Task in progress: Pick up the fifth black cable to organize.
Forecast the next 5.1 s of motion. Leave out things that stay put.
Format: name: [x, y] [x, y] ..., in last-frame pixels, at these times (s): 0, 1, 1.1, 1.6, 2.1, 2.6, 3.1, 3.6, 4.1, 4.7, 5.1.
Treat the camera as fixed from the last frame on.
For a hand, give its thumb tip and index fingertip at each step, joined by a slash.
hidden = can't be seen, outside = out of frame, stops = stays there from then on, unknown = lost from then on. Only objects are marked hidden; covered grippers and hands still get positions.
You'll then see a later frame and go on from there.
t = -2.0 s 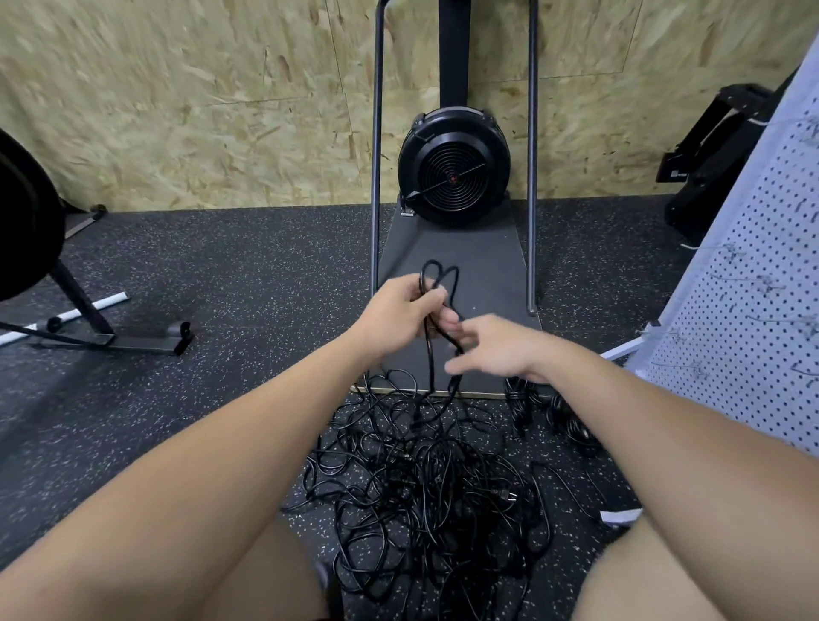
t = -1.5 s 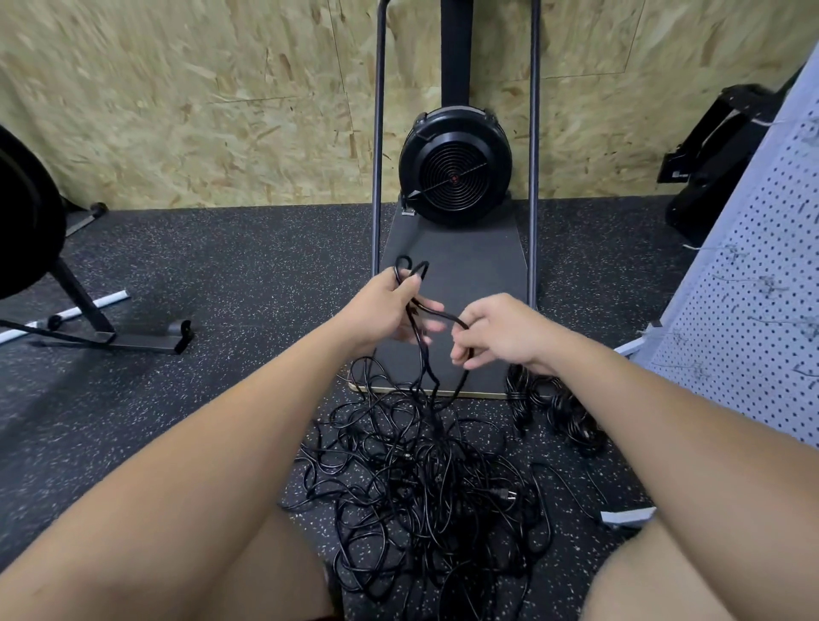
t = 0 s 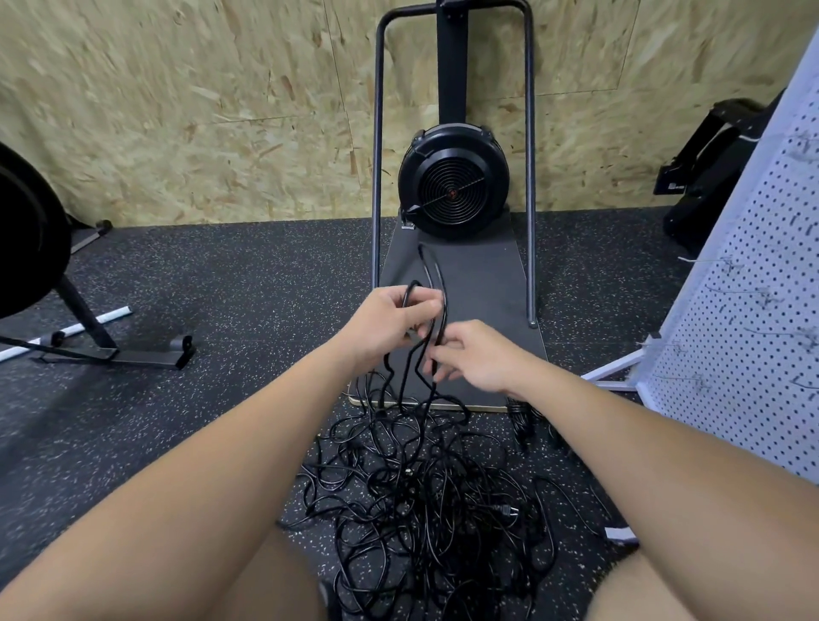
black power cable: [431, 327] [437, 336] [434, 336] [455, 333] [441, 324] [444, 336] [468, 315] [441, 331] [439, 326] [452, 321] [447, 325]
left hand: [437, 307]/[443, 306] [449, 304]/[444, 330] [442, 299]/[440, 325] [432, 327]/[443, 321] [440, 325]/[427, 341] [438, 290]/[448, 302] [451, 352]/[458, 353] [438, 285]/[441, 305] [431, 305]/[440, 300] [451, 331]/[440, 346] [443, 277]/[443, 297]
right hand: [433, 349]/[432, 361] [436, 391]/[427, 376] [429, 390]/[420, 379] [462, 299]/[447, 310] [465, 320]/[464, 316] [448, 363]/[451, 376] [492, 258]/[471, 271] [448, 376]/[438, 362] [438, 349]/[434, 364] [483, 262]/[467, 287] [440, 400]/[439, 378]

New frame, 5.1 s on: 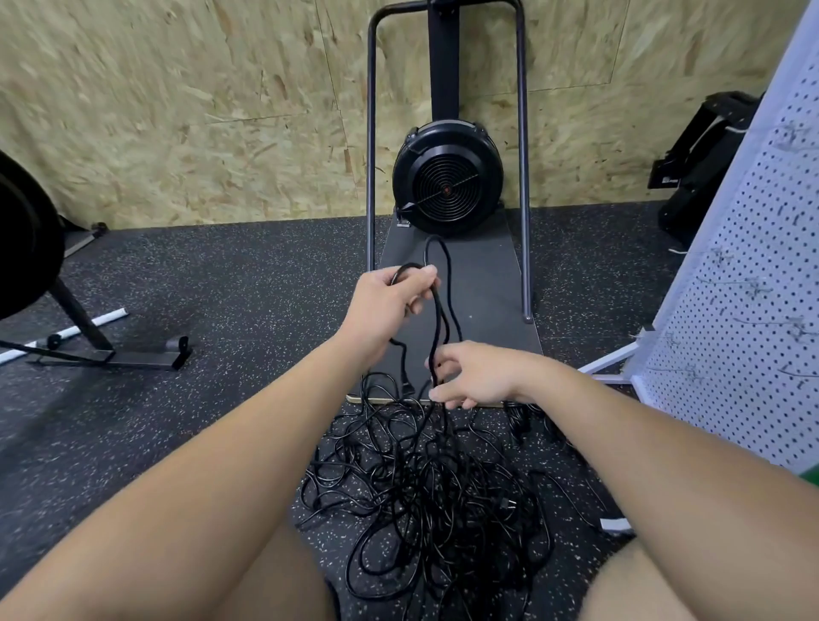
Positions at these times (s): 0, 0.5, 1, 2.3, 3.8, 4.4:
black power cable: [438, 320] [437, 321] [456, 315] [451, 319] [448, 324] [437, 342]
left hand: [432, 272]/[433, 292] [430, 287]/[433, 287] [453, 336]/[445, 350] [449, 357]/[431, 367] [430, 357]/[430, 362] [429, 340]/[417, 349]
right hand: [432, 394]/[431, 373] [445, 351]/[447, 368] [482, 267]/[466, 278] [481, 279]/[457, 272] [475, 278]/[456, 297] [434, 362]/[439, 364]

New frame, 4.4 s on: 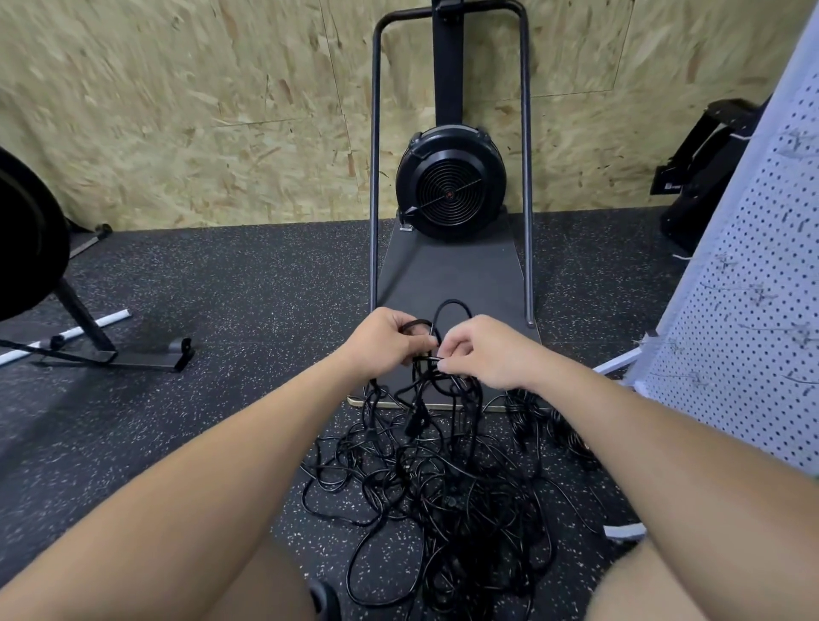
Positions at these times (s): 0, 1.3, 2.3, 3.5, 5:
black power cable: [442, 346] [420, 348] [424, 345] [433, 334] [449, 329]
left hand: [434, 343]/[421, 352] [393, 308]/[389, 330] [417, 311]/[416, 331] [428, 287]/[435, 300] [410, 306]/[417, 299]
right hand: [439, 366]/[443, 368] [439, 358]/[444, 352] [421, 379]/[427, 371] [424, 385]/[429, 382] [450, 343]/[447, 353]

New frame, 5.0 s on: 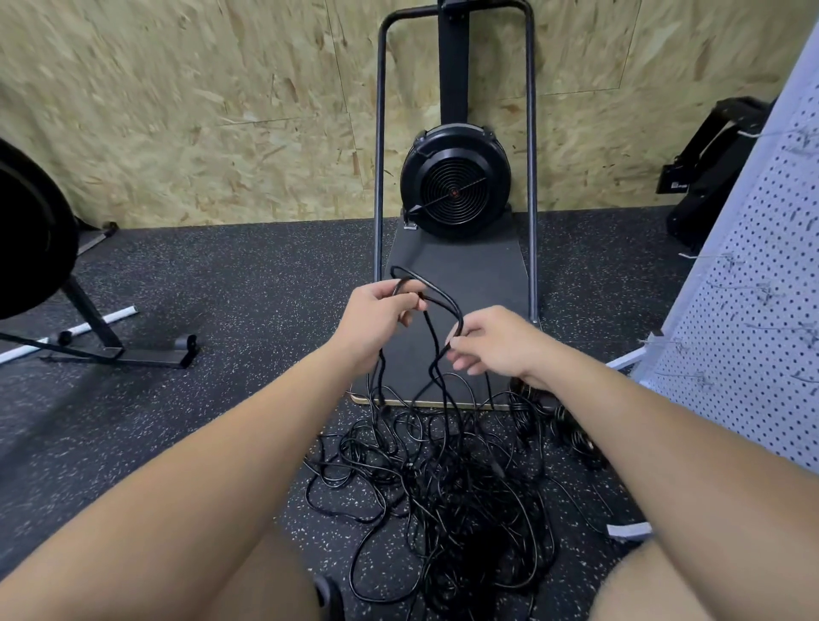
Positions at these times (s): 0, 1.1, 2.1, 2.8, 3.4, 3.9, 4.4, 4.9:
black power cable: [453, 327] [440, 339] [467, 319] [461, 316] [457, 307] [439, 317] [433, 320] [429, 312]
left hand: [415, 304]/[422, 296] [437, 296]/[446, 308] [461, 347]/[459, 345] [440, 290]/[442, 319] [457, 312]/[463, 328] [427, 307]/[446, 305] [425, 324]/[428, 335] [412, 284]/[434, 297]
right hand: [454, 340]/[451, 350] [447, 373]/[452, 383] [495, 256]/[484, 274] [466, 296]/[466, 310] [492, 262]/[485, 267] [478, 294]/[475, 288] [452, 280]/[442, 293] [453, 259]/[446, 284]

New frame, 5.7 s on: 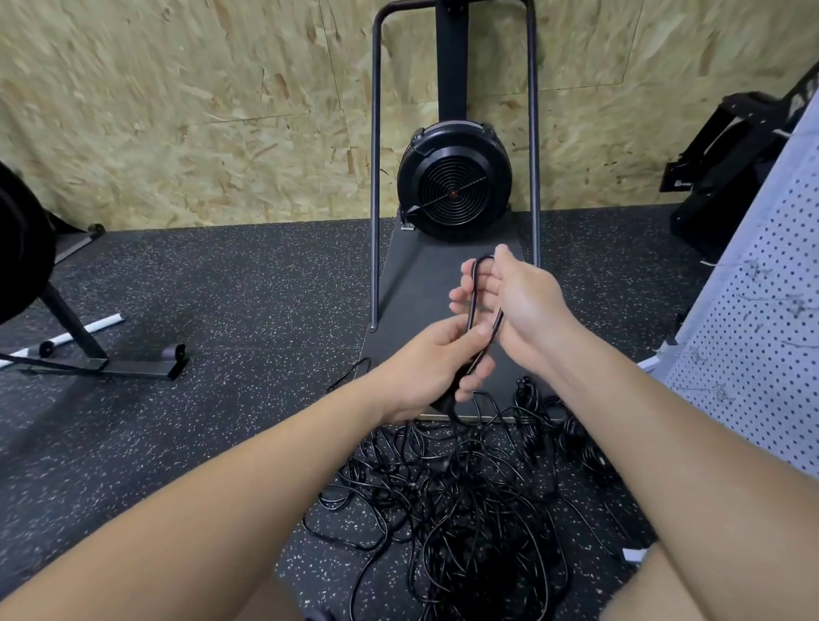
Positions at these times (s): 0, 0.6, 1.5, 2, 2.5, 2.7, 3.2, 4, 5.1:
black power cable: [476, 330] [467, 328] [394, 324] [425, 331] [436, 330] [461, 331] [462, 341] [455, 334] [441, 333]
left hand: [490, 326]/[496, 340] [484, 331]/[495, 348] [402, 281]/[404, 313] [423, 285]/[445, 318] [464, 362]/[445, 330] [486, 352]/[467, 354] [484, 349]/[483, 360] [477, 337]/[484, 350] [444, 291]/[467, 344]
right hand: [498, 251]/[461, 275] [489, 260]/[455, 285] [431, 351]/[425, 348] [429, 338]/[444, 354] [462, 292]/[468, 306] [475, 275]/[486, 287] [484, 275]/[485, 306] [497, 261]/[468, 286] [430, 331]/[470, 322]

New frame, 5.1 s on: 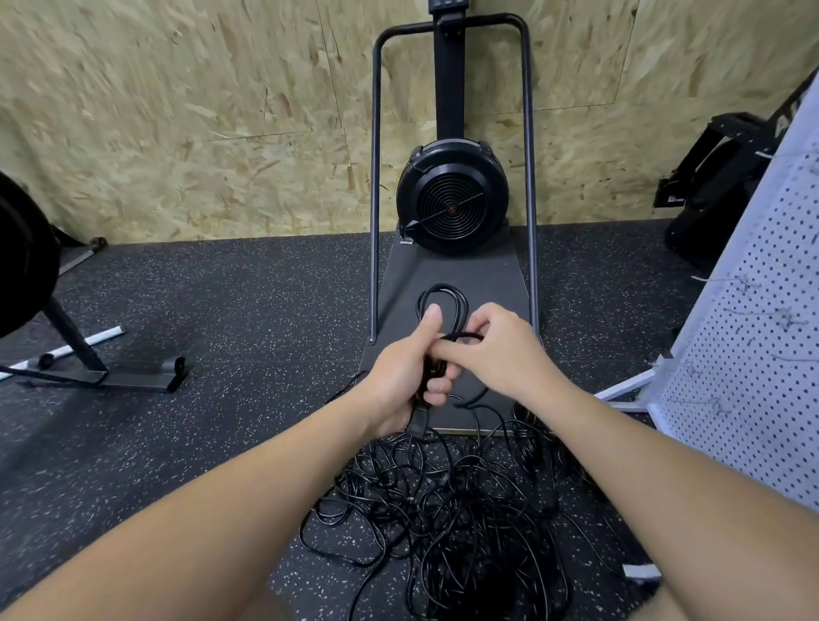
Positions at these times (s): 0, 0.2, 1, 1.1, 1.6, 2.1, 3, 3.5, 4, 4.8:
black power cable: [438, 346] [431, 337] [451, 338] [453, 339] [449, 344] [405, 323] [431, 340] [414, 336] [453, 345] [418, 327]
left hand: [440, 306]/[463, 357] [428, 300]/[452, 339] [477, 340]/[468, 362] [480, 343]/[469, 363] [474, 353]/[463, 373] [426, 306]/[426, 318] [447, 321]/[456, 354] [451, 328]/[432, 347] [484, 354]/[477, 365] [441, 319]/[444, 327]
right hand: [428, 344]/[466, 335] [454, 331]/[464, 342] [480, 285]/[485, 299] [482, 286]/[489, 300] [477, 284]/[485, 296] [475, 437]/[447, 429] [441, 349]/[450, 351] [478, 317]/[479, 326] [482, 290]/[482, 292] [477, 406]/[453, 390]

